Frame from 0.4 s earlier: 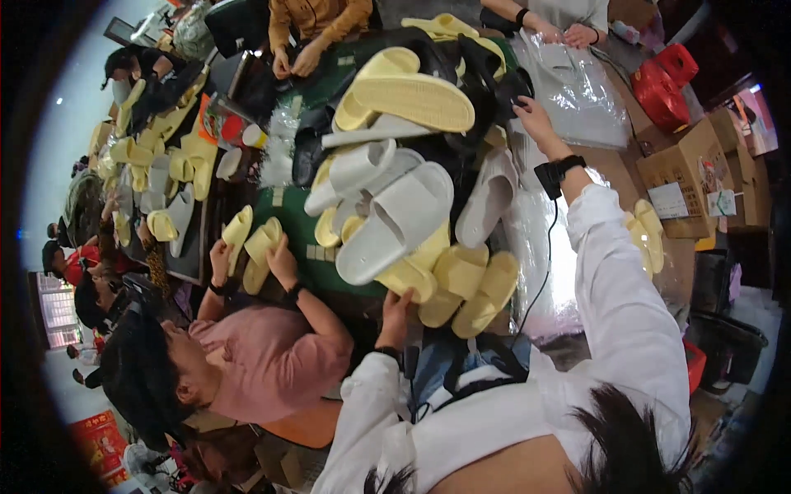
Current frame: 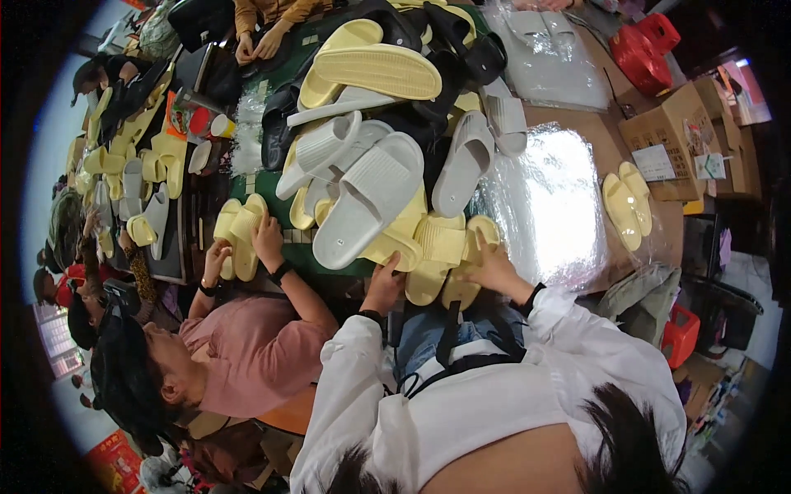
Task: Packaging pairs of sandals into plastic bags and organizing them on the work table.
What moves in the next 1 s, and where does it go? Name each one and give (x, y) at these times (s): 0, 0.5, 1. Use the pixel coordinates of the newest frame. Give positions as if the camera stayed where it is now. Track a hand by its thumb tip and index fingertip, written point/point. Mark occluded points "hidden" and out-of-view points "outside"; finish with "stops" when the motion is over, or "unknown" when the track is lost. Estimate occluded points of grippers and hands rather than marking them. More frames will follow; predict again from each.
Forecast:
pair of yellow sandals: (452, 261) (462, 264) (548, 237)
pair of yellow sandals: (395, 235) (392, 214) (383, 202)
left hand: (395, 255)/(396, 249) (398, 233)/(402, 230) (403, 225)/(397, 229)
right hand: (460, 275)/(477, 236) (462, 257)/(468, 220) (557, 227)/(556, 190)

